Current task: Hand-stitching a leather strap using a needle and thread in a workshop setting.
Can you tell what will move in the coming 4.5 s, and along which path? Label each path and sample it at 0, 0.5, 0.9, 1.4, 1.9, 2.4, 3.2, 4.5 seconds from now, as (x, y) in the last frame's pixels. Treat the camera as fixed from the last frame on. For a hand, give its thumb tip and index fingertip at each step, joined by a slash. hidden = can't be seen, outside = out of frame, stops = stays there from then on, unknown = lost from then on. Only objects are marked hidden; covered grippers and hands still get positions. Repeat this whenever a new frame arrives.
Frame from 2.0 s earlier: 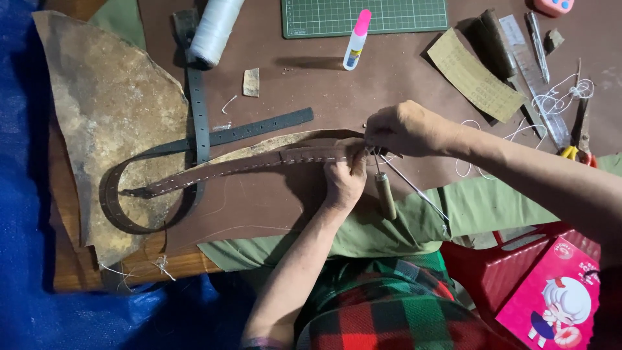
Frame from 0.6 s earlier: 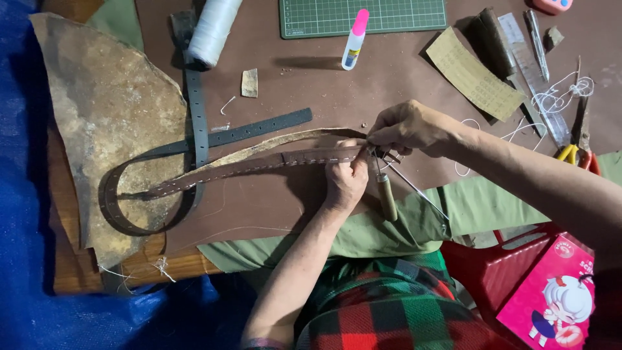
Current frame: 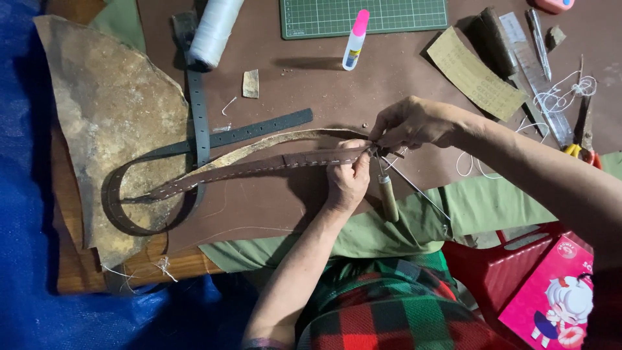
brown stitched leather strap: (262, 165) (264, 163) (260, 161) (261, 161) (259, 161) (258, 157) (259, 156) (255, 153)
right hand: (382, 146)/(375, 140) (383, 149)/(374, 141) (388, 150)/(382, 139) (385, 149)/(378, 146) (385, 151)/(379, 150) (379, 157)/(375, 149) (388, 147)/(386, 145) (378, 192)/(373, 199)

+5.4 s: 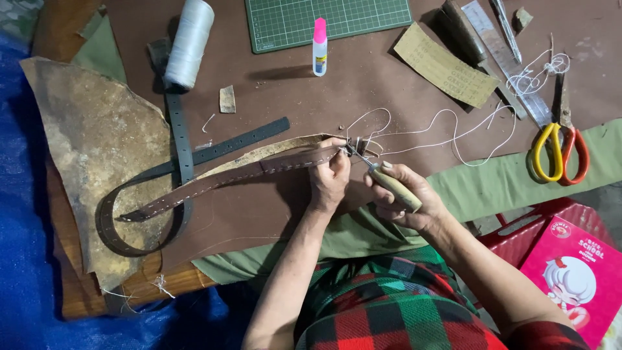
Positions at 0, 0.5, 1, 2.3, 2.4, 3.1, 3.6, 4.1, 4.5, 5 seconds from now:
brown stitched leather strap: (243, 172) (244, 170) (245, 174) (247, 181) (246, 181) (253, 188) stops
wooden-handled awl: (391, 185) (376, 197) (387, 193) (390, 185) (390, 186) (373, 195) (377, 195) stops
right hand: (390, 165)/(371, 180) (372, 181)/(369, 194) (380, 171)/(370, 184) (385, 166)/(371, 180) (386, 167)/(371, 181) (363, 191)/(364, 191) (365, 193)/(370, 186) (369, 184)/(367, 186) (365, 193)/(369, 172) (375, 188)/(370, 176)

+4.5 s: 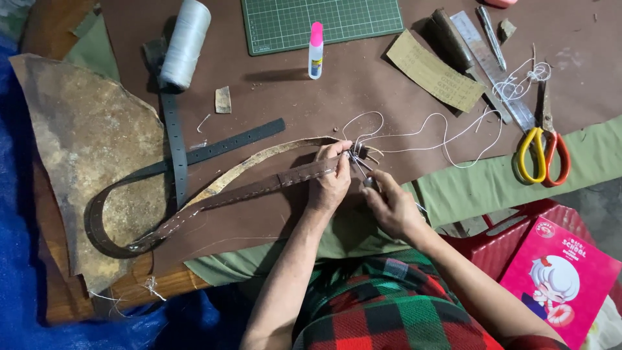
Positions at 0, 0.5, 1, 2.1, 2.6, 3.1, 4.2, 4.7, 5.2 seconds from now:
right hand: (364, 194)/(367, 174) (373, 189)/(368, 177) (386, 171)/(376, 183) (384, 174)/(379, 185) (370, 184)/(378, 166) (381, 175)/(365, 185) (367, 201)/(370, 173) (374, 182)/(372, 193) (370, 186)/(368, 186)

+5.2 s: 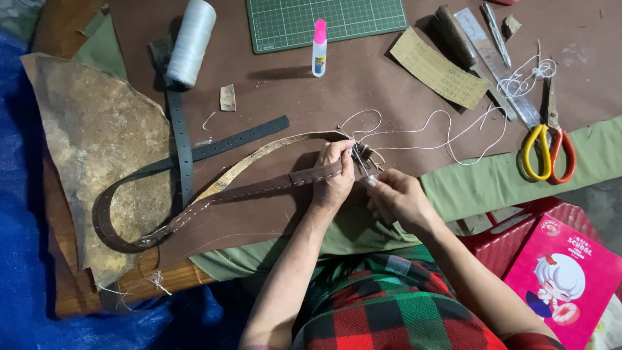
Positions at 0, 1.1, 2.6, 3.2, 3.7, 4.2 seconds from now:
brown stitched leather strap: (259, 188) (260, 183) (253, 174) stops
wooden-handled awl: (377, 194) (382, 197) (410, 181) (409, 178) (423, 172) (451, 155)
right hand: (373, 183)/(371, 183) (383, 180)/(370, 193) (392, 182)/(405, 165) (400, 167)/(401, 163) (432, 146)/(417, 155) (375, 151)/(377, 132)

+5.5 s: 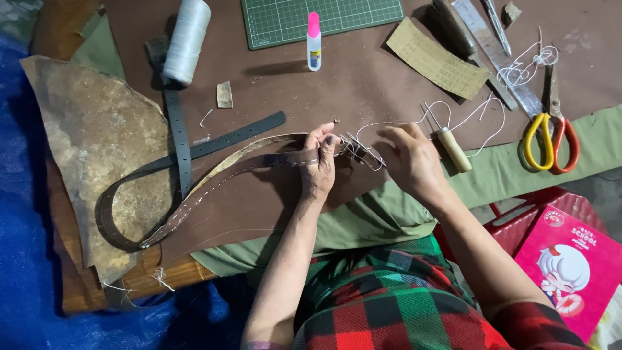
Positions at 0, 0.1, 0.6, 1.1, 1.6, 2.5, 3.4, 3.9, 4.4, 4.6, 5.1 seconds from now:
brown stitched leather strap: (251, 163) (250, 163) (248, 166) (251, 165) (245, 163) (257, 174) (262, 167) (277, 177) (301, 186) (293, 188) (272, 193)
long metal needle: (378, 161) (378, 161) (378, 161) (378, 161) (378, 161) (378, 161) (378, 161) (378, 161) (378, 161) (378, 161) (399, 126)
left hand: (333, 137)/(335, 127) (333, 137)/(335, 127) (333, 138)/(333, 127) (332, 137)/(332, 128) (331, 135)/(330, 127) (342, 193)/(331, 190) (367, 176)/(363, 179) (289, 196)/(266, 183) (224, 201)/(209, 212) (225, 211)/(206, 218) (243, 189)/(235, 182)
right hand: (378, 147)/(380, 132) (364, 143)/(364, 131) (385, 159)/(385, 157) (415, 201)/(417, 186) (350, 161)/(352, 156) (376, 198)/(374, 195) (378, 184)/(386, 160) (394, 177)/(392, 175) (401, 164)/(400, 159) (409, 158)/(406, 154) (402, 167)/(404, 144)

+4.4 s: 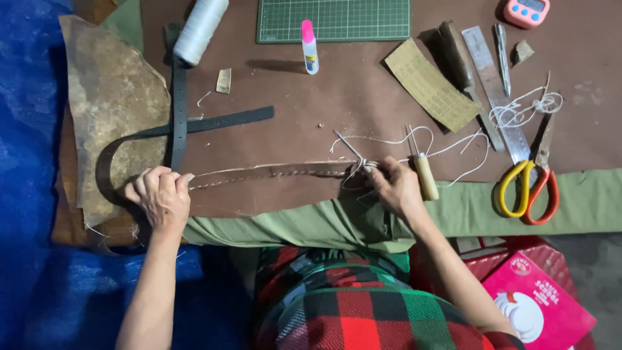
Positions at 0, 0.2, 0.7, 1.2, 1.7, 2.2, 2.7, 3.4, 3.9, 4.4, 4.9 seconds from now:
brown stitched leather strap: (262, 172) (254, 173) (225, 172) (226, 170) (225, 170) (224, 165) (224, 165) (233, 166) stops
wooden-handled awl: (425, 174) (425, 174) (425, 174) (425, 174) (411, 163) (415, 157) (432, 173) (380, 170) (389, 175) (371, 163) (370, 161)
long metal needle: (353, 150) (353, 150) (369, 132) (389, 125) stops
left hand: (193, 171)/(179, 179) (193, 180)/(176, 183) (207, 164)/(200, 156) (265, 174)/(265, 155) (282, 177)/(275, 151) (282, 182)/(275, 164) (270, 185)/(265, 171) (337, 190)/(331, 163) (343, 195)/(346, 165) stops
right hand: (365, 172)/(367, 167) (373, 168)/(373, 164) (361, 176)/(365, 153) (343, 174)/(347, 153) (412, 180)/(413, 167) (410, 176)/(423, 164) (433, 176)/(447, 164) (371, 169)/(384, 157) (382, 174)/(397, 161) (359, 162)/(373, 148) (358, 158)/(372, 145)

